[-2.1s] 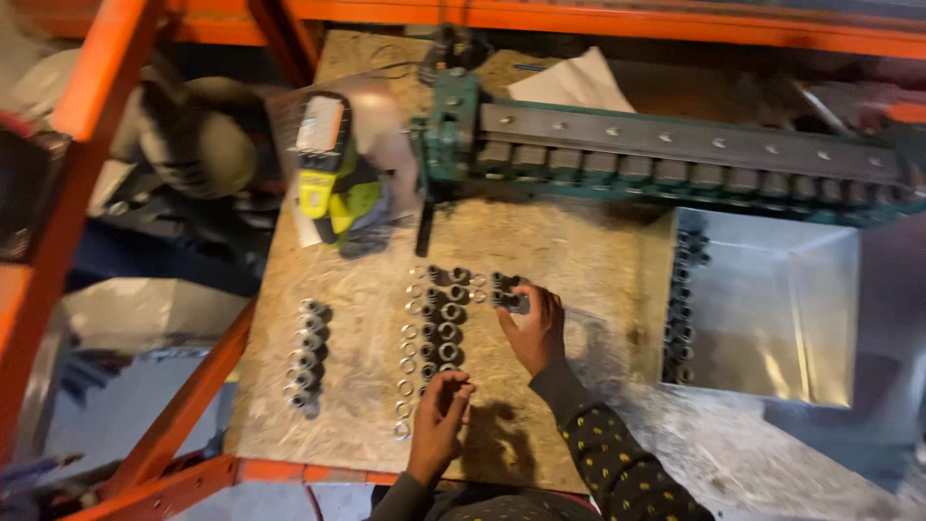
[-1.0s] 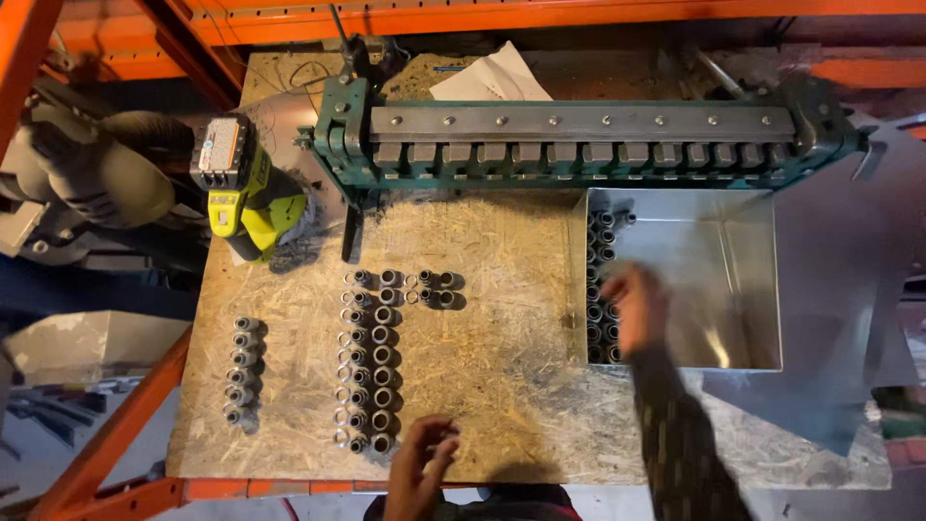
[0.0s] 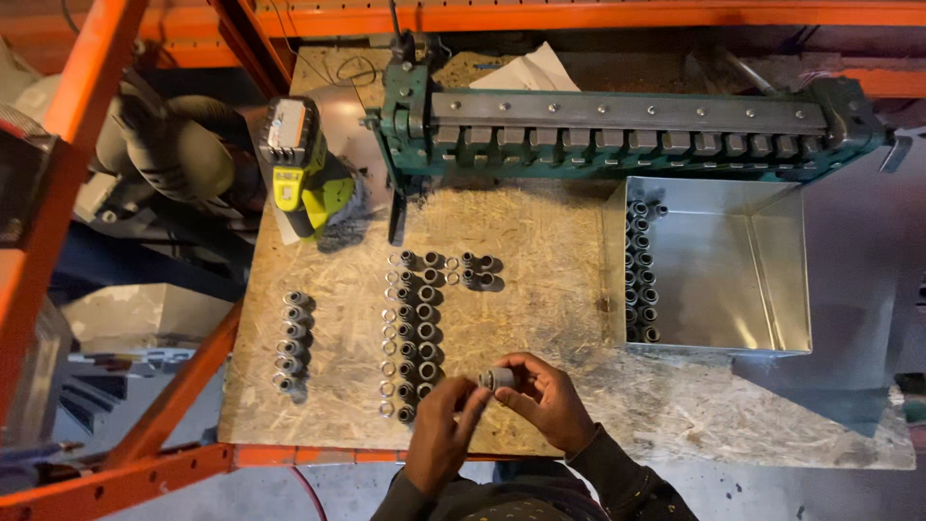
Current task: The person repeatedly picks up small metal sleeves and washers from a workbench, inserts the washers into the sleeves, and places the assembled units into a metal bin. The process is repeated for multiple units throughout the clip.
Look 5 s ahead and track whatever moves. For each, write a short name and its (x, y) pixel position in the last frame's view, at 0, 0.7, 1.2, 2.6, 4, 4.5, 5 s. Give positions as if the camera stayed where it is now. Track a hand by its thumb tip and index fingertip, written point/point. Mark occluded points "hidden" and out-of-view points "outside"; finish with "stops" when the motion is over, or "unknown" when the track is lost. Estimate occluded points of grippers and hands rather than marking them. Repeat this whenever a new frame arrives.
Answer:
grey threaded fitting body: (495, 379) (468, 379) (451, 387) (458, 371) (508, 348) (495, 341) (496, 340)
thin metal ring washer: (482, 381) (463, 377) (446, 388) (451, 371) hidden (455, 301) (454, 293)
left hand: (488, 390)/(481, 405) (460, 388)/(459, 360) (443, 371)/(448, 348) (450, 373)/(461, 358) (454, 331)/(461, 303) (470, 338)/(462, 320) (469, 330)/(459, 310)
right hand: (495, 393)/(495, 372) (474, 390)/(479, 371) (456, 400)/(463, 380) (466, 388)/(477, 369) (508, 370)/(513, 349) (496, 365)/(501, 346) (497, 362)/(502, 344)

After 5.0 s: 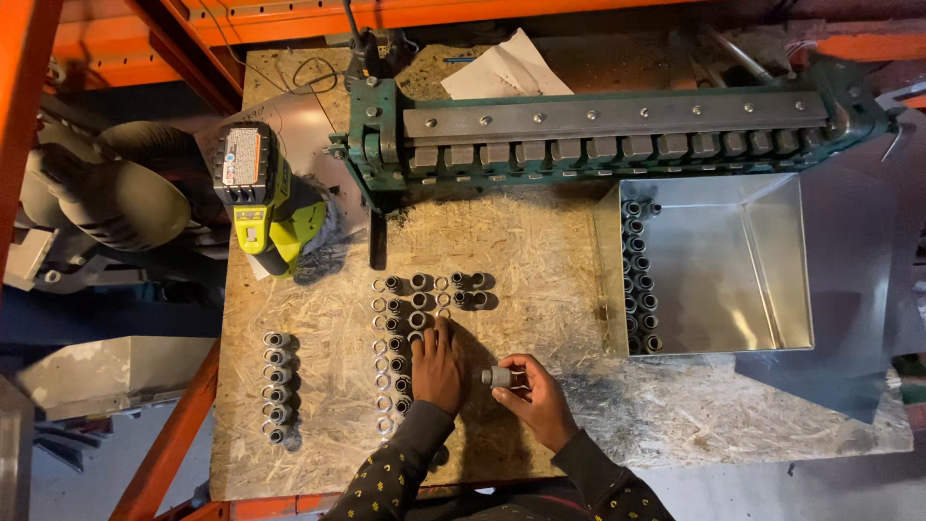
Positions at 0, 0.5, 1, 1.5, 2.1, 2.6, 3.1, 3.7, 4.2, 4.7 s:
grey threaded fitting body: (495, 376) (487, 371) (488, 376) (488, 384) (477, 377) (475, 384) (467, 380) (462, 381) (458, 375) (446, 368)
left hand: (463, 350)/(451, 328) (487, 382)/(491, 365) (486, 383)/(493, 369) (488, 397)/(475, 383) (476, 367)/(467, 394) (480, 392)/(476, 370) (472, 382)/(467, 371) (469, 393)/(471, 362) (465, 389)/(465, 364) (449, 377)/(451, 360)
right hand: (497, 392)/(500, 369) (498, 373)/(492, 367) (504, 375)/(499, 369) (500, 373)/(494, 389) (499, 371)/(493, 376) (491, 380)/(481, 382) (486, 376)/(478, 368) (483, 377)/(475, 367) (476, 383)/(474, 366) (468, 377)/(465, 359)

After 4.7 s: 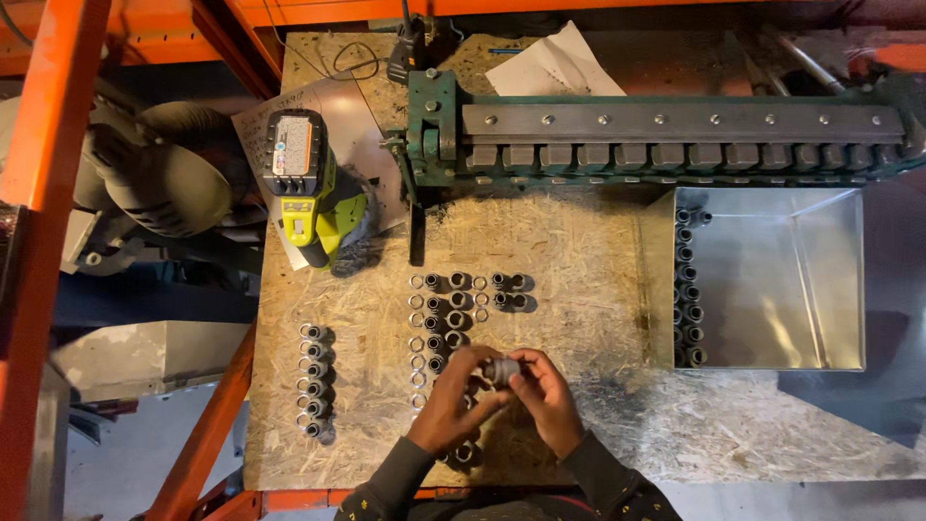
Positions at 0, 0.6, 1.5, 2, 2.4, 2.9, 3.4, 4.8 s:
grey threaded fitting body: (495, 370) (491, 372) (489, 374) (493, 360) (511, 327) (510, 318) stops
grey sleeve cap: (508, 370) (506, 372) (525, 321) stops
grey fitting with sleeve cap: (703, 217) (703, 217) (703, 217) (703, 217) (703, 217) (703, 217) (703, 217) (560, 418)
left hand: (498, 380)/(497, 362) (488, 359)/(480, 384) (486, 380)/(481, 369) (488, 367)/(484, 355) (493, 362)/(491, 343) (487, 381)/(492, 374) (507, 382)/(512, 384) (562, 430)/(564, 408)
right hand: (513, 380)/(507, 361) (503, 387)/(504, 367) (516, 330)/(536, 298) (521, 341)/(520, 326) (502, 336)/(510, 319) (498, 330)/(517, 300) (709, 278)/(715, 269) (571, 406)/(549, 410)

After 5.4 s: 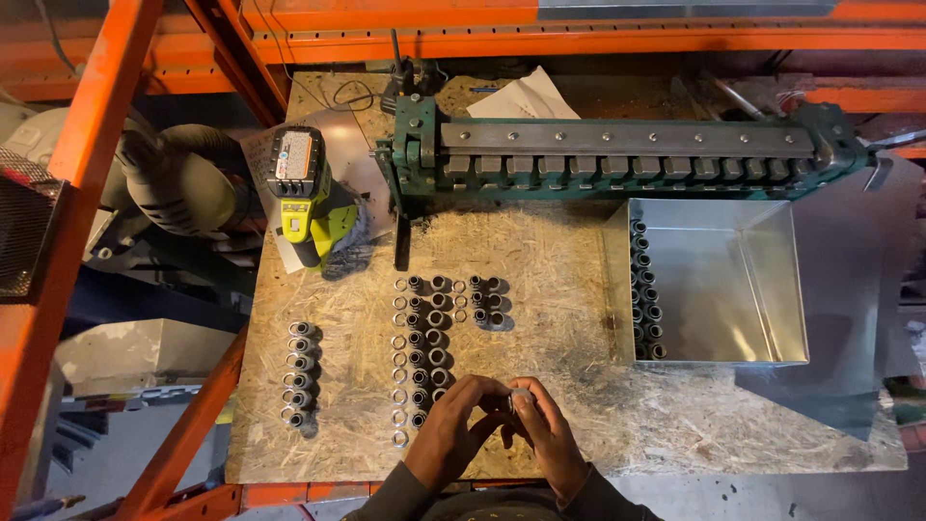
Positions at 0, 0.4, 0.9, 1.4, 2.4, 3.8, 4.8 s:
grey fitting with sleeve cap: (518, 399) (504, 400) (508, 395) (502, 392) (500, 383) (519, 376) (512, 385)
thin metal ring washer: hidden hidden (500, 395) (494, 393) (492, 383) hidden (461, 334)
left hand: (508, 415)/(506, 396) (502, 415)/(495, 405) (499, 408)/(500, 374) (491, 387)/(489, 375) (496, 394)/(501, 365) (472, 360)/(479, 344) (478, 375)/(483, 346)
right hand: (518, 400)/(502, 389) (509, 393)/(501, 413) (514, 384)/(501, 396) (510, 386)/(496, 391) (506, 381)/(492, 383) (516, 376)/(514, 366) (513, 385)/(510, 376)

